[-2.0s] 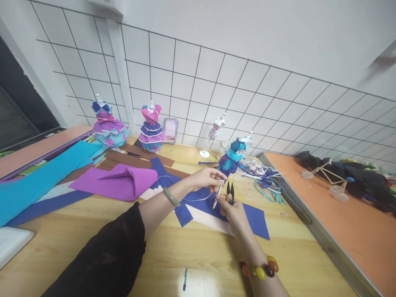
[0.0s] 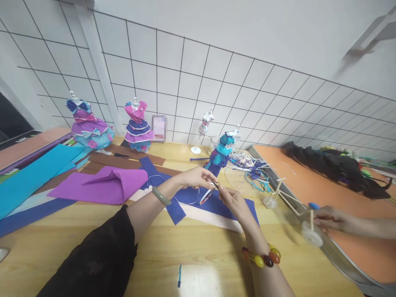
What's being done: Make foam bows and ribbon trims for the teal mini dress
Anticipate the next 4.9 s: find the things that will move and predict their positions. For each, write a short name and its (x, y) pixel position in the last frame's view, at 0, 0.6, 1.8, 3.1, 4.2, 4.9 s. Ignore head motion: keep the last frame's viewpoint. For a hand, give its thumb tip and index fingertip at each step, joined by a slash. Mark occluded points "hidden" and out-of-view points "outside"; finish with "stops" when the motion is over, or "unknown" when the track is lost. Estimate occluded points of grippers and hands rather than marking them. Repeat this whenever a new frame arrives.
thin white ribbon strip: (205, 196) (206, 194) (204, 193) (185, 198) stops
left hand: (216, 189)/(218, 183) (213, 185)/(216, 175) (212, 187)/(217, 173) (206, 170)/(208, 166) (211, 190)/(217, 188) (215, 190)/(217, 185)
right hand: (220, 186)/(221, 201) (226, 184)/(223, 195) (199, 196)/(199, 205) (194, 208)/(190, 211) (222, 189)/(218, 188) (223, 188)/(220, 188)

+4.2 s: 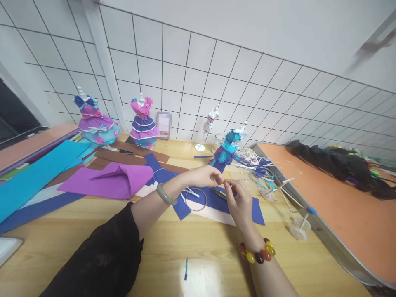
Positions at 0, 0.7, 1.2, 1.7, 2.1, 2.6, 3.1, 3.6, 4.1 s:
left hand: (217, 187)/(223, 185) (221, 187)/(223, 182) (223, 183)/(222, 185) (222, 181)/(221, 183) (221, 182)/(221, 184) (220, 183)/(221, 184) (221, 179)/(221, 182) stops
right hand: (228, 186)/(223, 185) (229, 185)/(225, 185) (227, 185)/(224, 186) (226, 187)/(221, 182) (225, 188)/(219, 184) (226, 187)/(219, 185) (224, 189)/(219, 179) stops

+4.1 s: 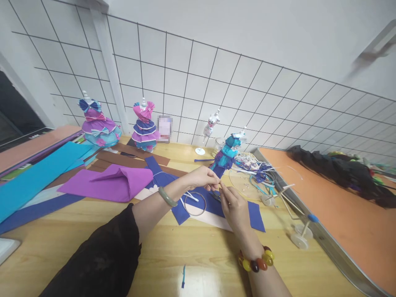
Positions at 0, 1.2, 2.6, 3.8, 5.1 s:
right hand: (223, 194)/(218, 183) (220, 193)/(219, 180) (229, 186)/(235, 177) (229, 189)/(226, 186) (228, 189)/(226, 185)

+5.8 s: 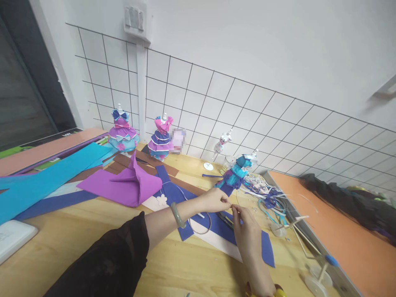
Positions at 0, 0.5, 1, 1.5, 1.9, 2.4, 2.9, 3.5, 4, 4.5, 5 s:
fine craft wire: (232, 205) (234, 205) (233, 206) (233, 205) (233, 205) (234, 204) (232, 206) (238, 201) (240, 197) (241, 196) (241, 191)
left hand: (229, 206)/(227, 211) (232, 206)/(229, 212) (232, 206)/(228, 210) (231, 206)/(230, 208) (233, 207)/(229, 208) (232, 205)/(230, 207) (230, 207)/(228, 209) (235, 198)/(233, 201) (241, 180)/(238, 183) stops
right hand: (234, 211)/(231, 208) (233, 210)/(231, 210) (233, 209)/(230, 211) (237, 206)/(232, 212) (236, 207)/(231, 211) (238, 207)/(233, 205) (233, 208)/(230, 209) (241, 206)/(238, 211) (243, 205)/(239, 209) (243, 205)/(239, 212) (251, 187)/(247, 187)

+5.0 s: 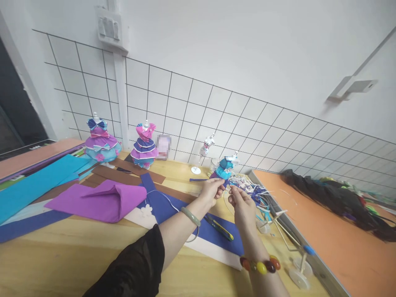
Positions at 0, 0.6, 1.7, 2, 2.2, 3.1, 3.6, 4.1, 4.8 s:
fine craft wire: (225, 193) (225, 189) (225, 187) (225, 186) (225, 186) (225, 181) (225, 181) (227, 179) (224, 181)
right hand: (233, 189)/(231, 189) (230, 182)/(225, 181) (231, 182)/(226, 180) (229, 182)/(224, 180) (229, 182)/(224, 180) (228, 184)/(223, 180) (228, 184)/(223, 180) (230, 183)/(228, 179) (227, 179)/(226, 184)

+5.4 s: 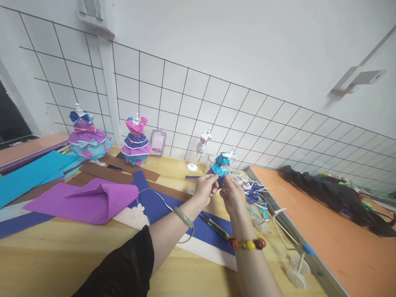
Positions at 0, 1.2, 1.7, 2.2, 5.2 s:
left hand: (220, 175)/(218, 180) (220, 176)/(217, 181) (219, 176)/(218, 181) (215, 177)/(219, 180) (141, 217)/(141, 216)
right hand: (228, 175)/(229, 183) (224, 176)/(223, 182) (224, 176)/(222, 181) unknown

